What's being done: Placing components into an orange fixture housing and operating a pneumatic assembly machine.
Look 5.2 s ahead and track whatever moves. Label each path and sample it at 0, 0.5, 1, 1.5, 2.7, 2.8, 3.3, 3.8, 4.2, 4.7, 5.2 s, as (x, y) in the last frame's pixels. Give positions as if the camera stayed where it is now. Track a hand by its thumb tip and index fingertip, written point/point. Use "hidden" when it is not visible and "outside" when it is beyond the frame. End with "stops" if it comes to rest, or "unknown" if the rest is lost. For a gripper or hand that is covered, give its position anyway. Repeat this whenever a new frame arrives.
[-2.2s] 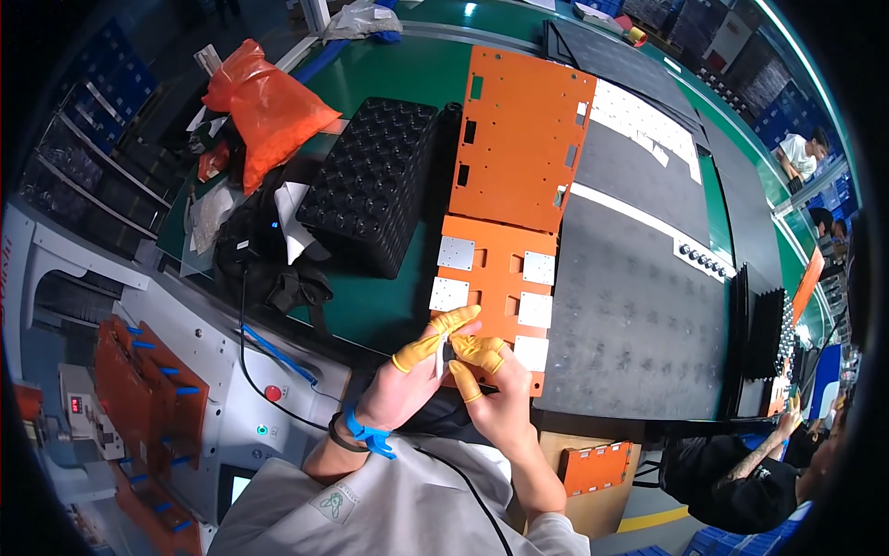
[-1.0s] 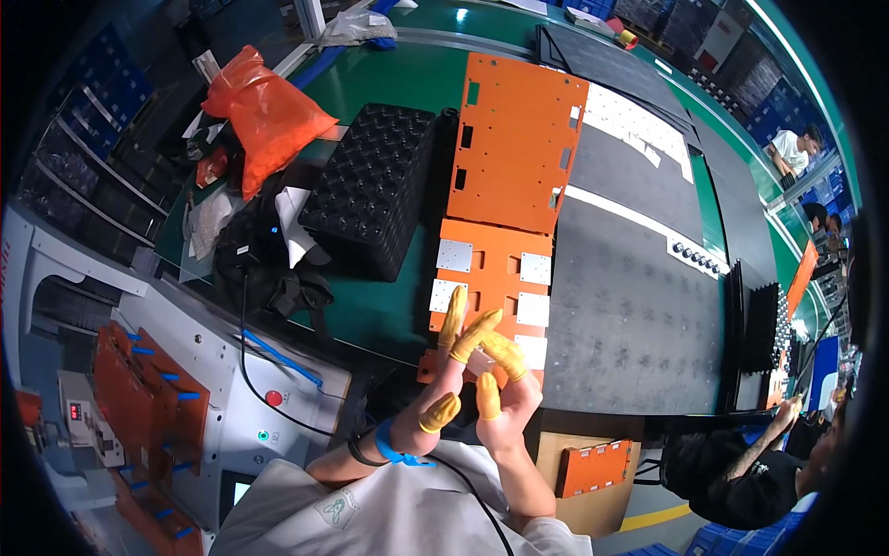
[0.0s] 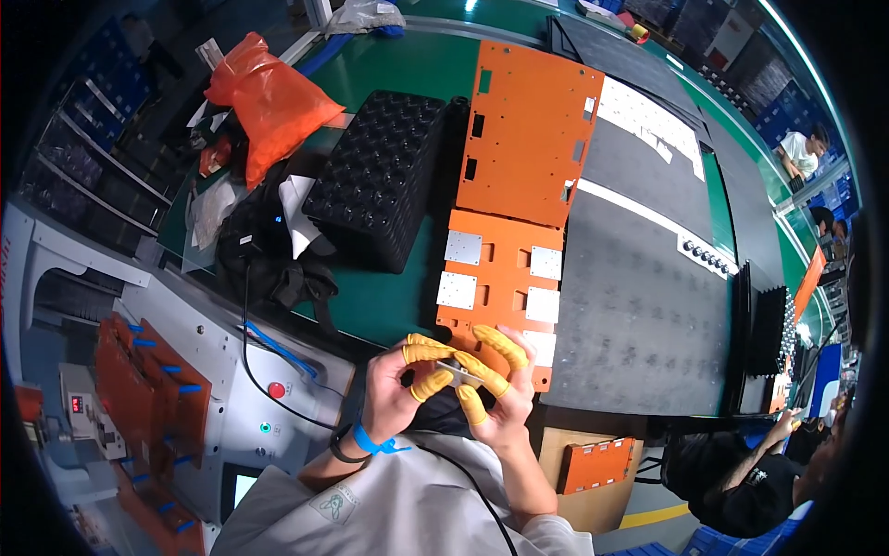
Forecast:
small white square plate component: (458, 374) (436, 338) (446, 336) (450, 337) (455, 333) (454, 334) hidden hidden hidden hidden hidden
orange hinged fixture: (504, 267) (504, 267) (504, 267) (504, 267) (505, 272) (502, 277) (502, 298) stops
left hand: (453, 370)/(446, 350) (424, 332)/(409, 331) (434, 332)/(416, 336) (437, 335)/(420, 337) (443, 326)/(431, 330) (445, 326)/(432, 331) (417, 334)/(418, 352) (444, 354)/(431, 370) (444, 382)/(445, 369) (447, 378)/(449, 356) (446, 373)/(451, 357)
right hand: (455, 384)/(465, 353) (500, 370)/(510, 340) (497, 370)/(508, 341) (515, 356)/(520, 330) (578, 185)/(592, 173) (584, 213)/(597, 196) (540, 351)/(548, 325) (511, 377)/(535, 332) (501, 392)/(530, 336) (495, 401)/(527, 335) (512, 388)/(559, 310)

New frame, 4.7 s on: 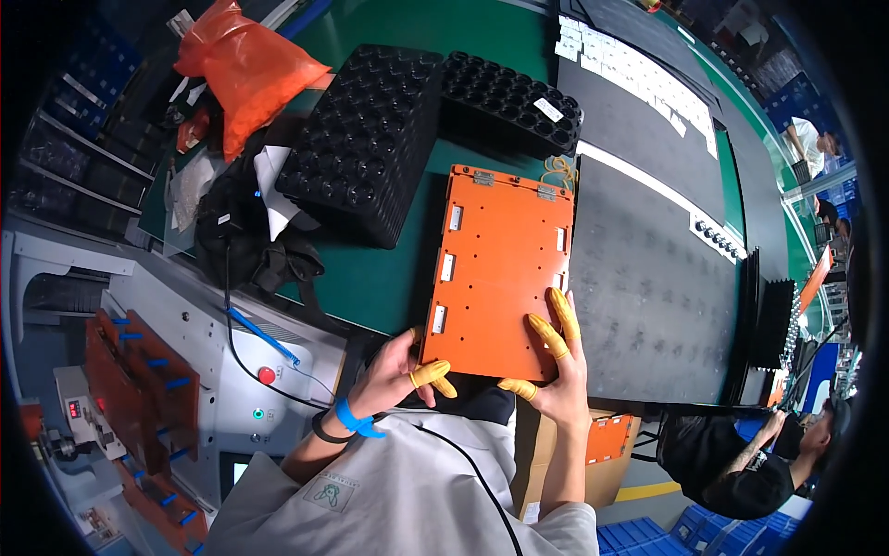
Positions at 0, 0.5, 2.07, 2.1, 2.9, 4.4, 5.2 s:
orange hinged fixture: (501, 274) (504, 276) (113, 428) (111, 451) (142, 520) (148, 505) (146, 507)
left hand: (443, 364)/(445, 337) (443, 358)/(447, 339) (179, 543)/(130, 503) (177, 552)/(128, 514) outside/(152, 547) (185, 544)/(182, 538) (256, 495)/(249, 518)
right hand: (495, 388)/(531, 317) (514, 377)/(567, 291) (262, 530)/(178, 451) (256, 540)/(174, 461) (237, 458)/(214, 427) (263, 412)/(245, 408) (156, 402)/(122, 394)

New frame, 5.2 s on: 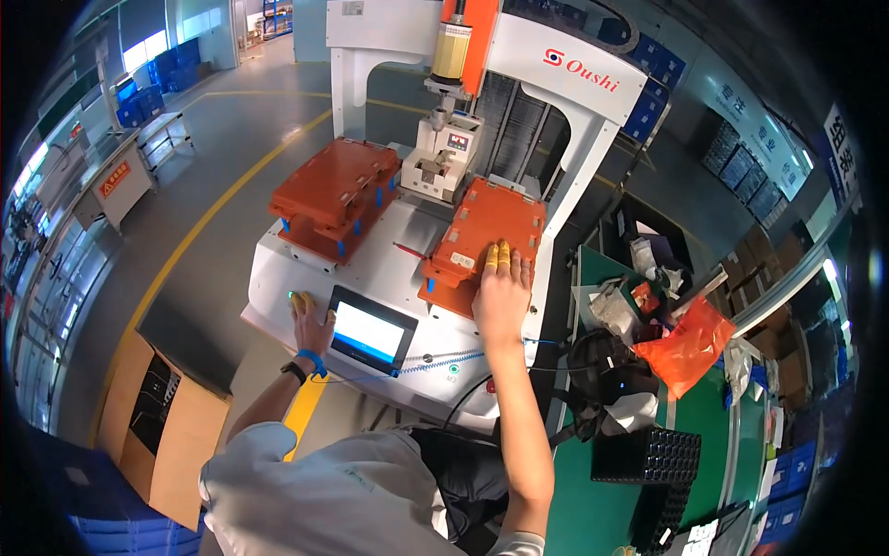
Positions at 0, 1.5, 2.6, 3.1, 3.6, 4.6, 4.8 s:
orange hinged fixture with white label: (489, 234) (454, 323) (551, 549) (611, 540) (632, 532) stops
right hand: (485, 280)/(499, 246) (466, 395)/(476, 345) (455, 550)/(487, 547) (513, 553)/(551, 541) (515, 552)/(570, 535) (534, 539)/(577, 528) (531, 535)/(574, 528)

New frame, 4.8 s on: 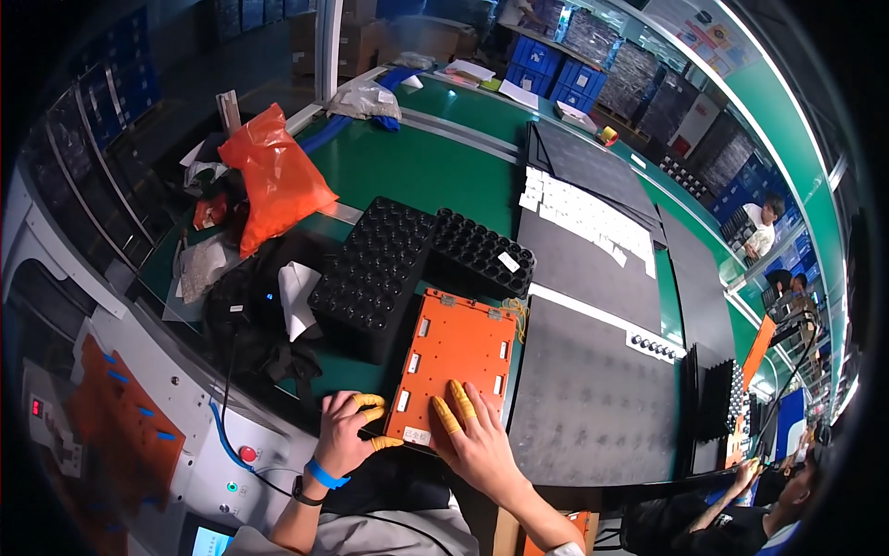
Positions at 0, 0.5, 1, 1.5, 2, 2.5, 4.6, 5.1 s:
orange hinged fixture with white label: (454, 370) (453, 372) (462, 373) (457, 387) (464, 371) (468, 364) stops
right hand: (437, 444)/(438, 399) (442, 442)/(436, 403) (466, 431)/(454, 396) (506, 376)/(534, 332) (541, 308)/(536, 306) (535, 301)/(537, 295) stops

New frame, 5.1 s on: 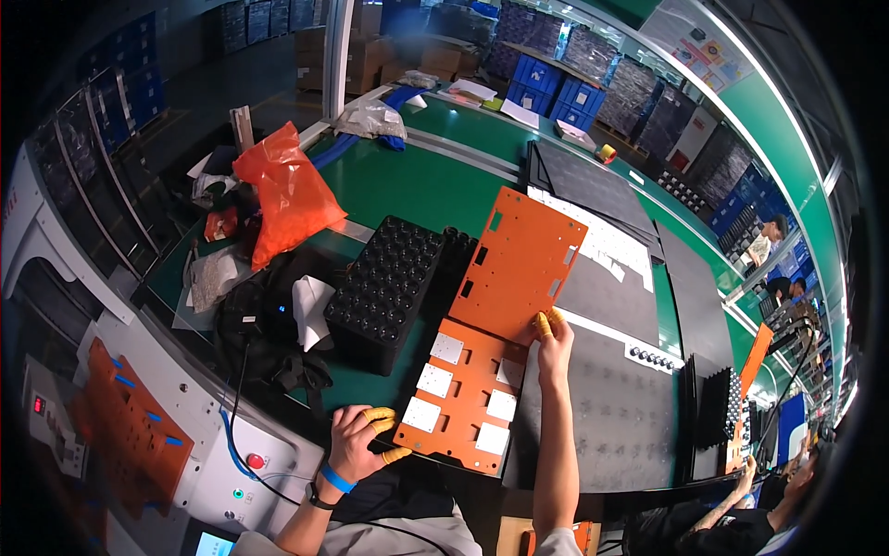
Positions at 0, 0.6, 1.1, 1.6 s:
right hand: (539, 316)/(537, 305) (538, 316)/(533, 311) (517, 357)/(544, 344) (509, 383)/(524, 388)

